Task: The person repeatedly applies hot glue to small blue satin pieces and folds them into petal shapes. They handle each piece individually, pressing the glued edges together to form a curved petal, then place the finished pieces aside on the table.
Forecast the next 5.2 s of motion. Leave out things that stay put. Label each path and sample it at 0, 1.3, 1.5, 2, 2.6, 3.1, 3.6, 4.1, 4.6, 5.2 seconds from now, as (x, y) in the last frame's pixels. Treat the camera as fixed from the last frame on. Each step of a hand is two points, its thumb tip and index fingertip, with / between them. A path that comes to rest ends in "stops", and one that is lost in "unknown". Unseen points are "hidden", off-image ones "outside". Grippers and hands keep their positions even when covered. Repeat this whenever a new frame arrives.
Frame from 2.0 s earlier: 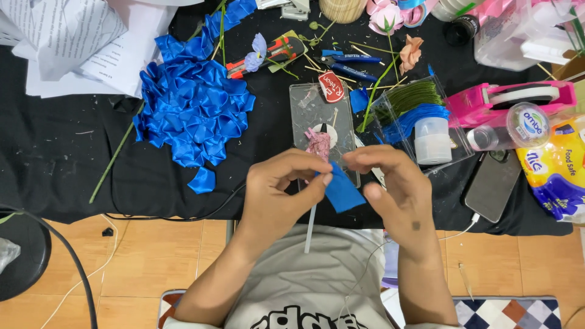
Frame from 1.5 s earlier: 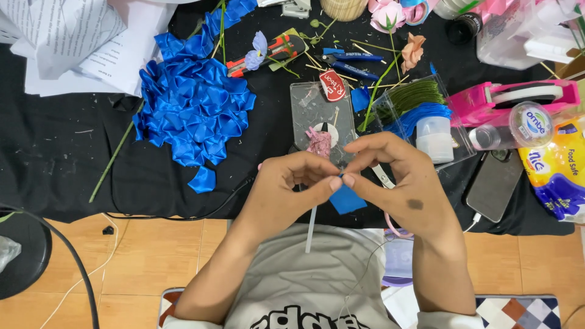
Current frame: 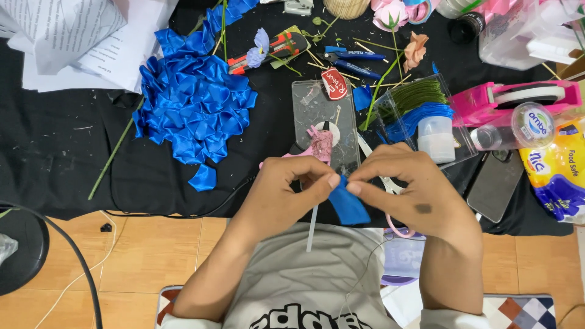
blue satin piece: (348, 203) (343, 176) (343, 174) (341, 173) (347, 181) (338, 182) (337, 174) (343, 172) (336, 163) (342, 163)
left hand: (333, 179)/(340, 186) (340, 186)/(336, 132) (342, 188)/(338, 137) (342, 185)/(338, 143) (345, 193)/(352, 153) (349, 190)/(349, 189) (343, 178)/(349, 175) (243, 150)/(263, 166) (303, 166)/(312, 154) (342, 178)/(339, 168)
right hand: (356, 183)/(348, 190) (355, 188)/(370, 164) (356, 187)/(371, 166) (353, 197)/(353, 191) (358, 190)/(377, 166) (358, 199)/(384, 178) (352, 188)/(355, 187) (355, 184)/(356, 187) (366, 173)/(353, 173) (428, 122)/(426, 117)

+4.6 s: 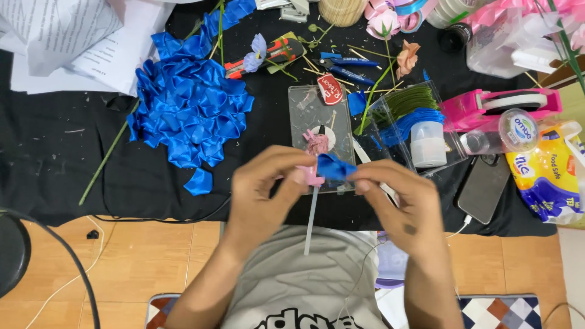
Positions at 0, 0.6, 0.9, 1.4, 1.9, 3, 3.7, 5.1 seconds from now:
blue satin piece: (335, 167) (340, 167) (347, 151) (344, 159) hidden (251, 133) stops
blue satin piece: hidden hidden (423, 131) (424, 131) (433, 130) (377, 154) (369, 161) (375, 159)
pink hot glue gun: (312, 171) (312, 171) (312, 171) (312, 171) (312, 171) (298, 156) (313, 187) (329, 173)
left hand: (303, 170)/(313, 158) (340, 182)/(337, 172) (328, 153)/(331, 161) (329, 167)/(337, 172) (225, 104)/(228, 97) (304, 169)/(299, 151) (319, 190)/(310, 184) (318, 182)/(322, 154)
right hand: (364, 178)/(352, 177) (422, 128)/(420, 123) (439, 125)/(432, 121) (443, 131)/(436, 123) (442, 134)/(465, 134) (380, 170)/(381, 144) (368, 175)/(361, 149) (375, 179)/(383, 148)

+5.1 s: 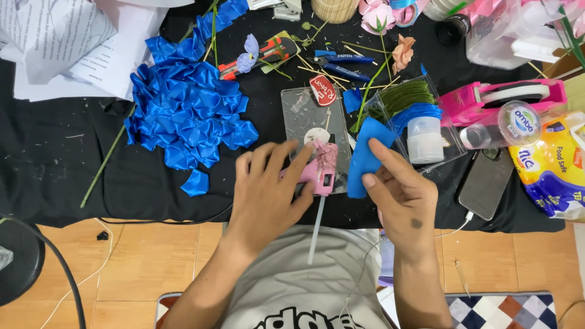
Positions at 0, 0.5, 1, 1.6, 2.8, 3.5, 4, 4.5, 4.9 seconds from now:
blue satin piece: (367, 156) (358, 164) (364, 170) (362, 174) (358, 167) (338, 174) (342, 186) (342, 172) (337, 173)
left hand: (310, 181)/(313, 152) (340, 191)/(339, 188) (342, 188)/(342, 174) (344, 203)/(341, 177) (342, 195)/(333, 149) (316, 171)/(317, 159) (327, 177)/(332, 164) (347, 187)/(338, 152) (345, 186)/(335, 151)
right hand: (368, 177)/(376, 145) (362, 193)/(374, 158) (354, 189)/(367, 166) (358, 186)/(371, 166) (354, 190)/(363, 164) (349, 190)/(348, 165) (350, 193)/(366, 184) (361, 182)/(375, 172) (355, 190)/(368, 178)

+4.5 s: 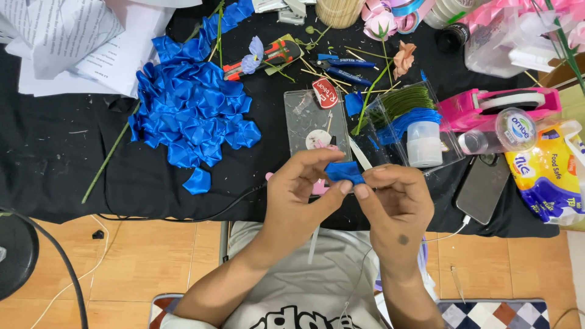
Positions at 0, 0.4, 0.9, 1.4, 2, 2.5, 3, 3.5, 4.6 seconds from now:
blue satin piece: (344, 172) (339, 172) (338, 181) (348, 192) (357, 175) (353, 180) (331, 172) (332, 165) (234, 75)
pink hot glue gun: (320, 180) (320, 180) (320, 180) (320, 180) (320, 180) (320, 180) (320, 180) (320, 180) (308, 174)
left hand: (350, 186)/(341, 151) (347, 185)/(338, 150) (344, 195)/(335, 164) (346, 208)/(350, 167) (354, 193)/(353, 188) (347, 191)/(350, 189) (318, 178)/(325, 179) (240, 156)/(266, 171) (298, 183)/(301, 169)
right hand: (362, 182)/(376, 172) (356, 189)/(369, 178) (346, 203)/(351, 198) (354, 205)/(372, 173) (365, 221)/(378, 170) (369, 187)/(363, 181) (334, 184)/(330, 175) (328, 173)/(322, 170) (412, 125)/(411, 115)

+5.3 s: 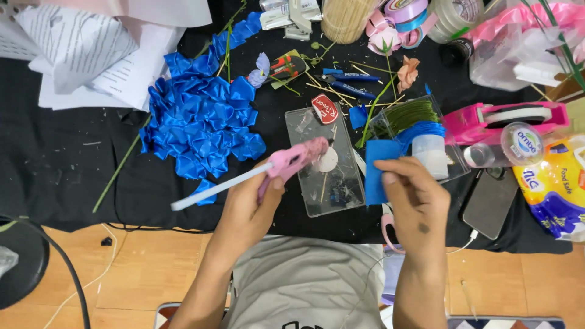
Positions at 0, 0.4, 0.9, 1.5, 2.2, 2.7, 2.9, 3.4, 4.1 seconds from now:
blue satin piece: (379, 170) (367, 171) (366, 171) (368, 173) (374, 170) (379, 175) (374, 180) (370, 180) (375, 194)
pink hot glue gun: (292, 160) (303, 188) (303, 187) (304, 186) (310, 192) (320, 193) (335, 195) (334, 185) (334, 185)
left hand: (280, 179)/(289, 152) (285, 205)/(297, 183) (286, 204)/(297, 183) (287, 203)/(298, 183) (290, 210)/(303, 188) (304, 209)/(313, 181) (317, 203)/(329, 185) (355, 223)/(343, 194) (356, 215)/(355, 199)
right hand: (386, 173)/(377, 166) (361, 182)/(363, 159) (360, 184)/(362, 157) (361, 184)/(363, 158) (364, 186)/(371, 157) (372, 191)/(376, 162) (382, 193)/(381, 167) (366, 199)/(373, 169) (362, 213)/(370, 194)

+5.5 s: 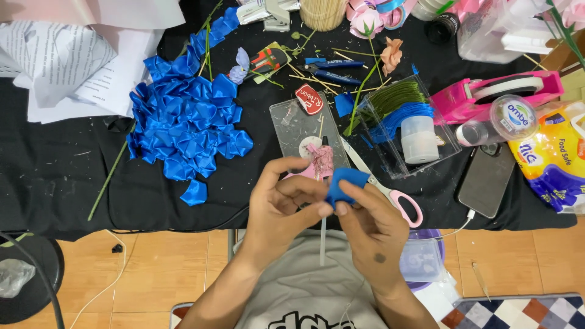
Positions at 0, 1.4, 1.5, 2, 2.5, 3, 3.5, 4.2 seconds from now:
blue satin piece: (346, 186) (331, 208) (338, 205) (355, 189) (349, 192) (351, 196) (354, 216) (341, 200)
left hand: (325, 207)/(309, 168) (318, 195)/(327, 191) (327, 196)/(336, 193) (363, 202)/(368, 196) (352, 199)/(355, 203) (351, 206)/(353, 209) (345, 222)/(360, 221) (335, 212)/(334, 210)
right hand: (340, 207)/(345, 185) (349, 214)/(351, 211) (354, 211)/(364, 206) (368, 201)/(381, 192) (367, 207)/(374, 201) (360, 209)/(369, 208) (357, 217)/(362, 212) (353, 211)/(351, 201)

